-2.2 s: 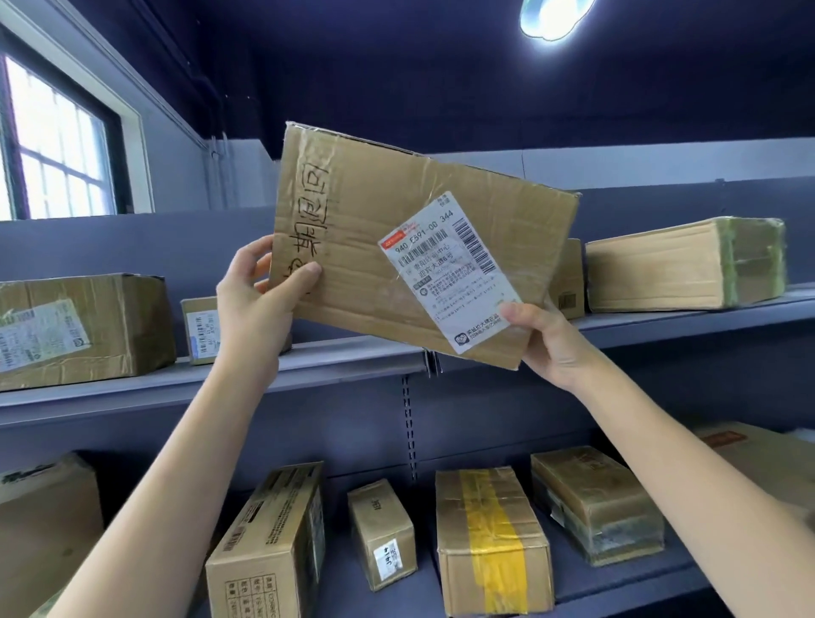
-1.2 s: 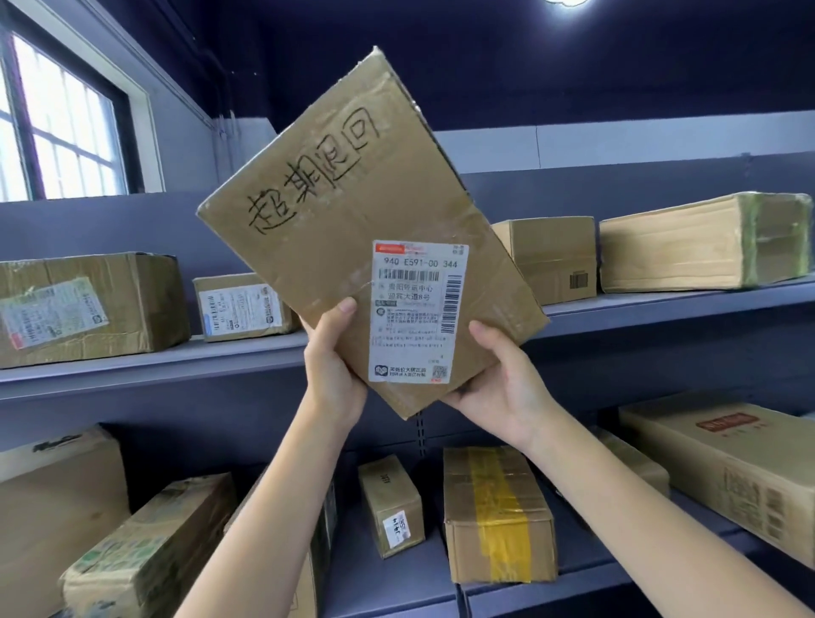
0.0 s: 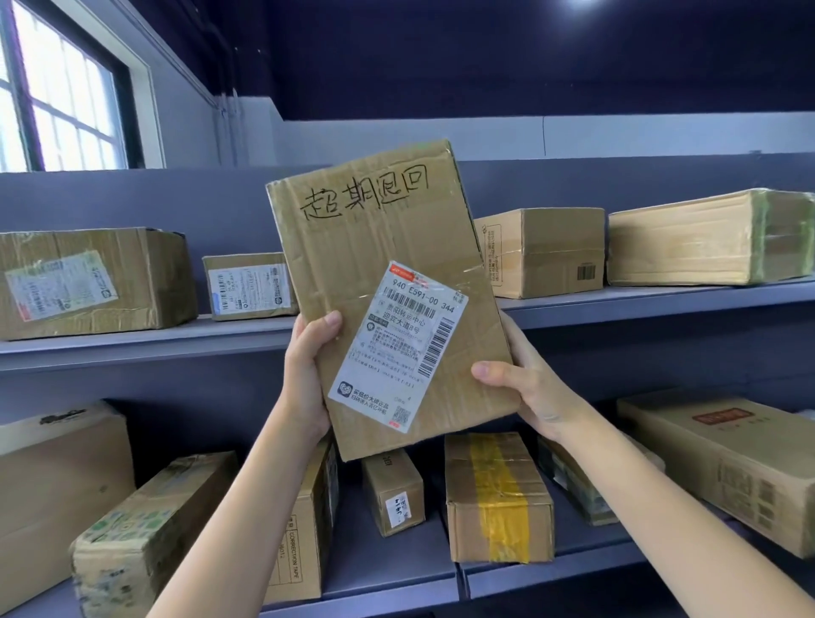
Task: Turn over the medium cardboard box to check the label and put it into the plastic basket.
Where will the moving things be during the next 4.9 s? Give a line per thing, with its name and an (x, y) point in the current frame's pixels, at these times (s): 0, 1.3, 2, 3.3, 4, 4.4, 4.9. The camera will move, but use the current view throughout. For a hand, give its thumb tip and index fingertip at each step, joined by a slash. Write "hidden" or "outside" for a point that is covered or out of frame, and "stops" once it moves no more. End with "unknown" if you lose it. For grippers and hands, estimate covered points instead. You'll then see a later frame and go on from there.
flat cardboard box with handwriting and red-cornered label: (392, 299) (458, 576) outside outside outside outside outside
left hand: (346, 315)/(356, 308) (429, 597)/(432, 581) outside outside outside outside outside
right hand: (473, 372)/(461, 307) outside/(546, 617) outside outside outside outside outside

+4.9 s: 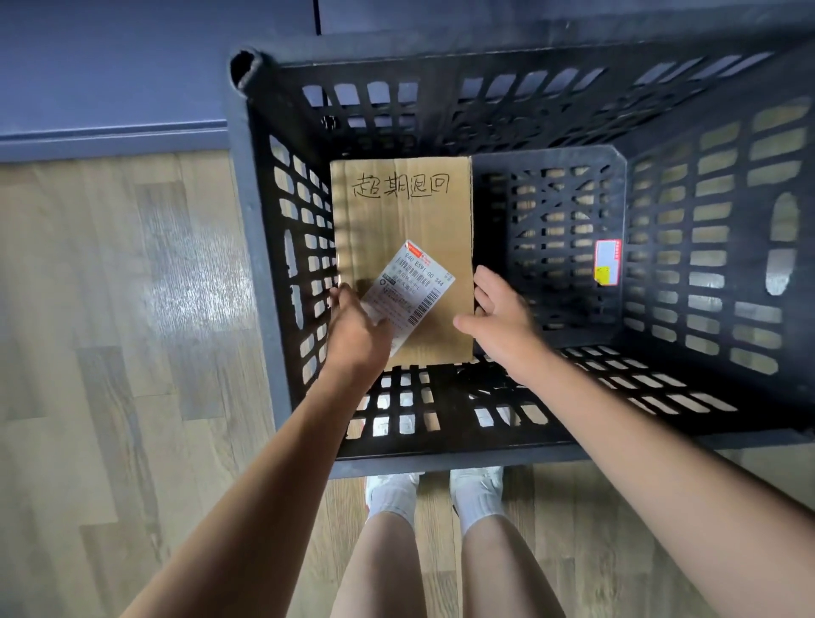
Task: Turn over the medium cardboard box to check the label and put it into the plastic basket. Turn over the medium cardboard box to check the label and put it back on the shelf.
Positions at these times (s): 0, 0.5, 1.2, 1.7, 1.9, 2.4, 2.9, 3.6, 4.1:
left hand: (379, 320)/(363, 297) (388, 236)/(340, 79) unknown
right hand: (456, 325)/(473, 264) (633, 207)/(649, 41) unknown

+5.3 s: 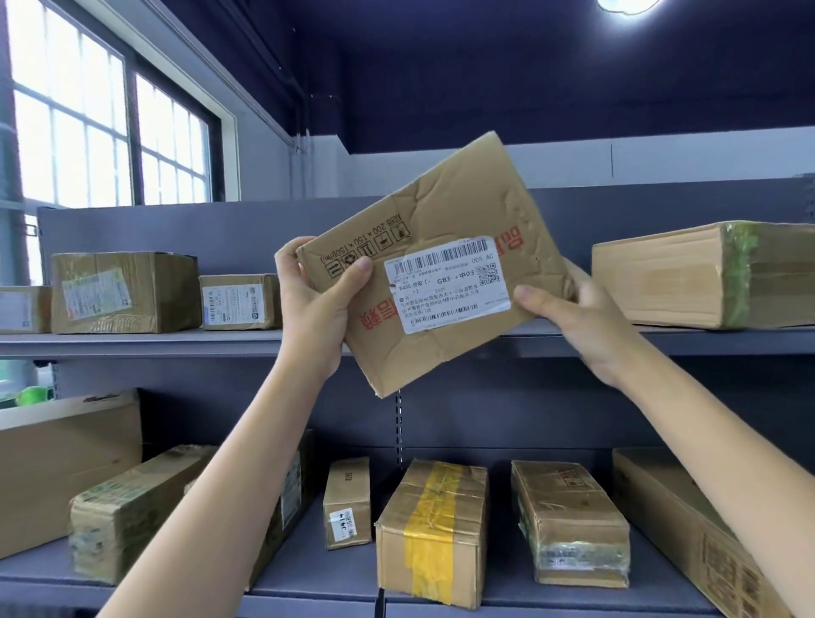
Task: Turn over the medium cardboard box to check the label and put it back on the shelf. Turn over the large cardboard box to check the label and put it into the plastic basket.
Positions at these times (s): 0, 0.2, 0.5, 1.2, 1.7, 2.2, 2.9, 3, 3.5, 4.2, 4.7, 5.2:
medium cardboard box with red print and white label: (433, 265) (436, 273) (439, 262) (449, 277) (441, 282) stops
large cardboard box with green tape: (707, 275) (707, 275) (707, 275) (707, 275) (707, 275) (707, 275) (707, 275) (707, 275) (707, 275) (707, 275) (707, 275) (753, 276)
left hand: (366, 262)/(323, 242) (372, 260)/(328, 233) (388, 245)/(340, 208) (420, 276)/(389, 210) (413, 303)/(395, 226) (416, 300)/(401, 229) (416, 297)/(401, 238) (415, 299)/(401, 238) (437, 297)/(423, 247) (620, 293)/(594, 233) (696, 285)/(664, 229) (753, 302)/(704, 254)
right hand: (506, 291)/(515, 253) (504, 308)/(511, 280) (498, 305)/(511, 277) (487, 313)/(510, 242) (468, 288)/(482, 216) (464, 291)/(476, 229) (459, 292)/(471, 234) (460, 293)/(472, 235) (517, 311)/(527, 266) (693, 295)/(698, 235) (803, 291)/(811, 231) outside

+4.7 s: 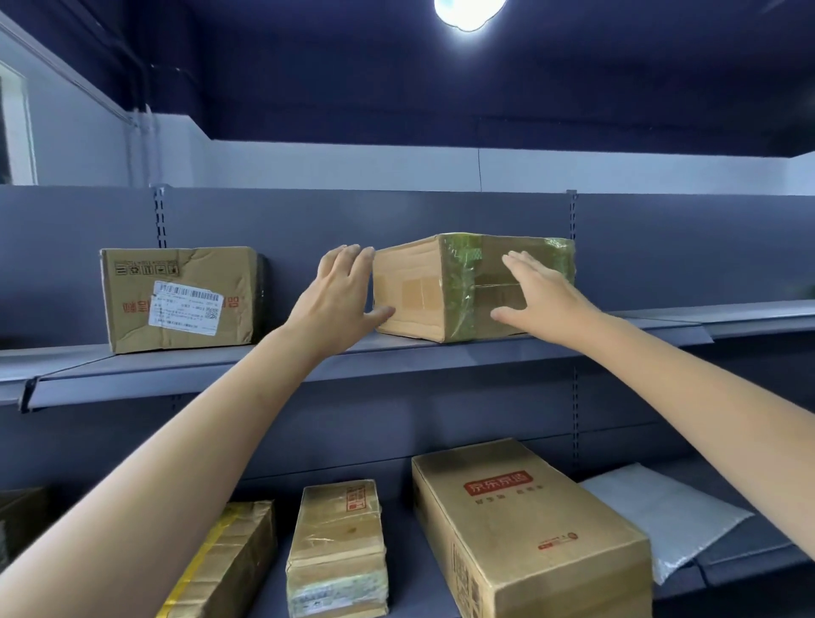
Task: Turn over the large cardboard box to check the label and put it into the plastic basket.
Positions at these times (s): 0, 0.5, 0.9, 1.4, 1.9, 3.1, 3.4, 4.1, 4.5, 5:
large cardboard box with green tape: (471, 285) (469, 294) (456, 296) (442, 258) (383, 252) (375, 365) (372, 263) (336, 289) (334, 315) (311, 409)
left hand: (394, 302)/(369, 241) (467, 316)/(431, 267) (419, 320)/(405, 297) (376, 281)/(369, 260) (272, 178)/(214, 128) (232, 321)/(207, 259) (180, 311)/(100, 288) (184, 324)/(192, 305) (166, 340)/(179, 324) (138, 510)/(114, 470)
right hand: (491, 306)/(503, 247) (547, 303)/(579, 268) (527, 297)/(547, 289) (516, 260)/(538, 242) (466, 163)/(507, 126) (359, 252)/(402, 200) (443, 209)/(492, 208) (355, 316)/(388, 297) (350, 334)/(365, 313) (321, 463)/(334, 430)

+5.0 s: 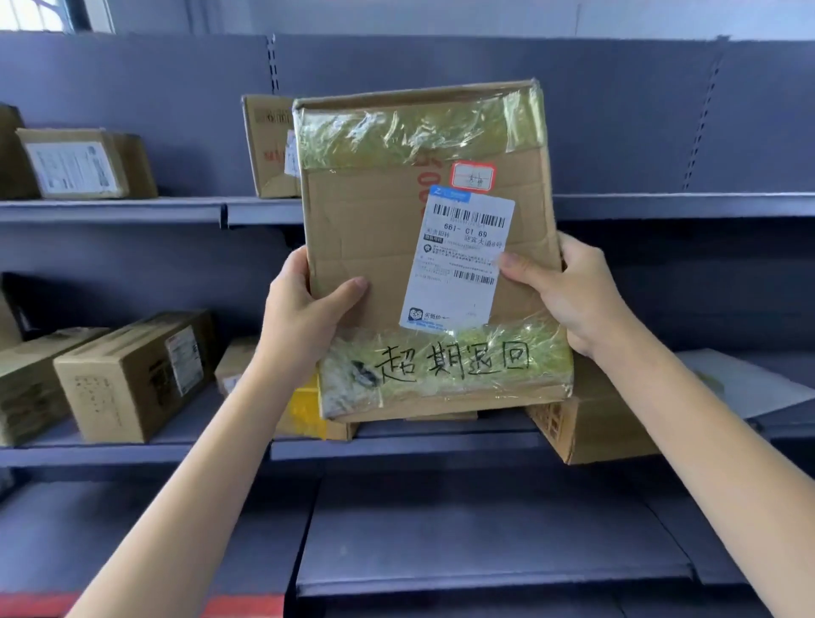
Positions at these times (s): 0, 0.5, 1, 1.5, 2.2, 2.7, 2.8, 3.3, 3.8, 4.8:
large cardboard box with green tape: (430, 252) (429, 461) outside outside outside outside outside outside outside outside
left hand: (362, 274)/(341, 246) (369, 491)/(345, 453) outside/(370, 616) outside outside outside outside outside outside outside
right hand: (494, 256)/(505, 232) (495, 475)/(504, 443) outside/(501, 607) outside outside outside outside outside outside outside

